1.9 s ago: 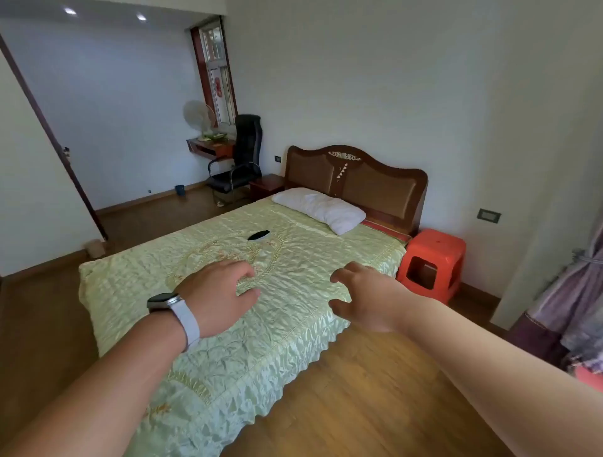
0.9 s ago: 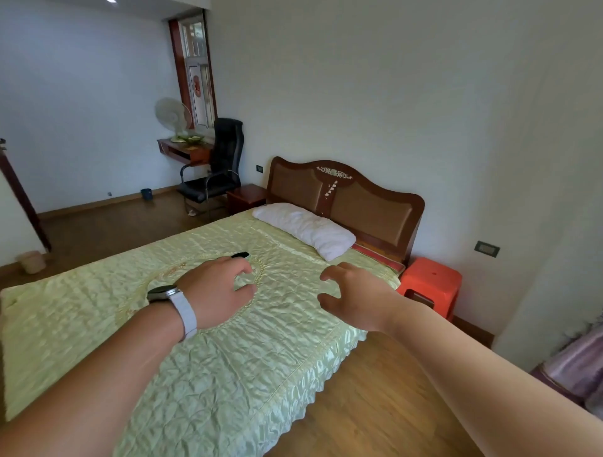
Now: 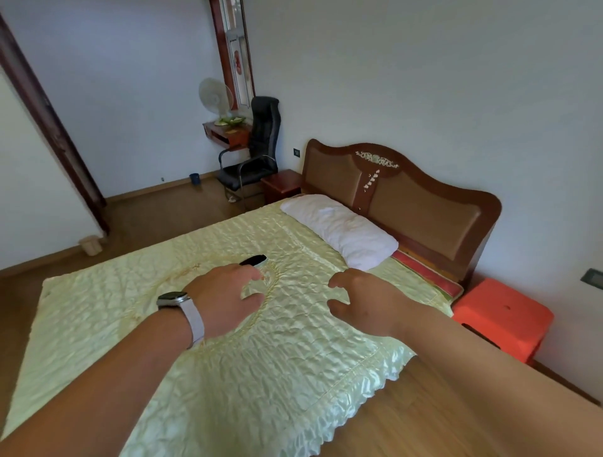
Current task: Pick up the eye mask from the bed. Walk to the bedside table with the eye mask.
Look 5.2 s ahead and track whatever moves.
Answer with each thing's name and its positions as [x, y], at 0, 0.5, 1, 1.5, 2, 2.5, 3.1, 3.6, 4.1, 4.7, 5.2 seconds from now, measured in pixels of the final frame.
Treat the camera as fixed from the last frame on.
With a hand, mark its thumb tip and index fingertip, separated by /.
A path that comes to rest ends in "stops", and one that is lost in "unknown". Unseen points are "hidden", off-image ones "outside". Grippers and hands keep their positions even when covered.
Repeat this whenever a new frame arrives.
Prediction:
black and pale blue eye mask: [253, 261] [253, 261] [253, 261] [253, 261] [253, 261] [253, 261] [251, 264] [251, 265] [253, 259] [247, 226] [236, 205]
left hand: [262, 291]/[259, 273] [265, 251]/[262, 244] [235, 232]/[234, 230] [217, 234]/[215, 235] [247, 241]/[247, 242] [247, 260]/[248, 259] [243, 268]/[242, 273] [245, 270]/[243, 271] [247, 265]/[247, 262] [244, 234]/[242, 226] [232, 205]/[239, 201]
right hand: [325, 300]/[326, 278] [312, 251]/[312, 238] [275, 227]/[276, 217] [251, 227]/[250, 221] [263, 235]/[262, 234] [262, 254]/[262, 254] [263, 259]/[264, 261] [265, 263]/[262, 261] [264, 255]/[263, 253] [255, 221]/[255, 218] [241, 205]/[240, 201]

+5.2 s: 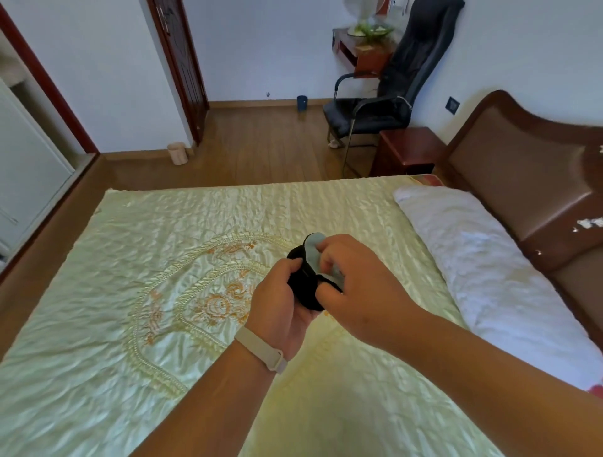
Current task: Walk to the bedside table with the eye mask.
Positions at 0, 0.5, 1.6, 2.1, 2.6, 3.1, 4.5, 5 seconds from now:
black and pale blue eye mask: [310, 272] [346, 303] hidden hidden hidden hidden hidden hidden
left hand: [303, 263]/[325, 254] [339, 297]/[360, 280] unknown
right hand: [322, 285]/[323, 274] [371, 323]/[349, 316] unknown

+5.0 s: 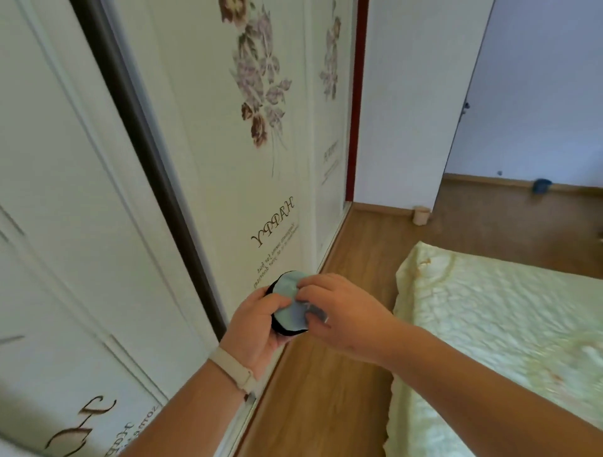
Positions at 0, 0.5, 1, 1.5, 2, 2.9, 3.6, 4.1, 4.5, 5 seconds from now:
black and pale blue eye mask: [292, 302] [336, 229] [346, 187] [392, 165] [413, 143] [396, 124] [433, 111] [451, 112] [469, 109] [518, 109]
left hand: [288, 300]/[296, 284] [334, 228]/[343, 224] [344, 186]/[352, 183] [390, 164]/[395, 163] [411, 141]/[415, 139] [395, 124]/[399, 123] [431, 110]/[436, 109] [450, 111]/[456, 110] [468, 109]/[475, 109] [518, 109]/[525, 109]
right hand: [307, 313]/[293, 298] [343, 236]/[335, 225] [348, 195]/[346, 183] [395, 170]/[392, 163] [417, 147]/[414, 139] [398, 126]/[396, 121] [435, 113]/[435, 108] [452, 113]/[453, 110] [467, 110]/[470, 107] [514, 110]/[519, 106]

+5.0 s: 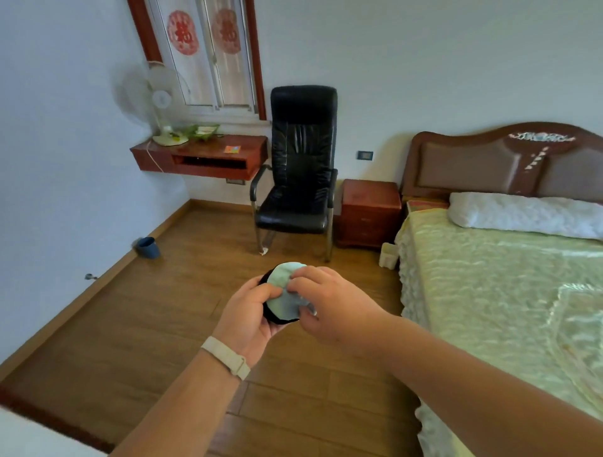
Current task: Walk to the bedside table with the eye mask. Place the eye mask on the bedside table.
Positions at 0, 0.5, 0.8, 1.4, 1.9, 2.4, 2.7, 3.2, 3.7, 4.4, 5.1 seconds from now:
black and pale blue eye mask: [285, 293] [355, 217] [356, 198] [330, 155] [353, 144] [382, 126] [384, 123] [378, 113] [380, 116] [391, 137] [385, 179]
left hand: [278, 291]/[287, 275] [349, 214]/[355, 208] [352, 195]/[357, 191] [327, 153]/[332, 151] [350, 143]/[354, 142] [379, 124]/[383, 123] [382, 122]/[384, 121] [377, 113]/[381, 112] [379, 116]/[383, 115] [389, 137]/[391, 137] [384, 179]/[386, 179]
right hand: [297, 309]/[282, 285] [363, 227]/[354, 211] [362, 206]/[355, 193] [334, 159]/[329, 151] [356, 148]/[352, 142] [385, 129]/[382, 122] [387, 126]/[385, 120] [382, 114]/[380, 111] [384, 116]/[382, 114] [394, 137]/[392, 136] [387, 180]/[386, 178]

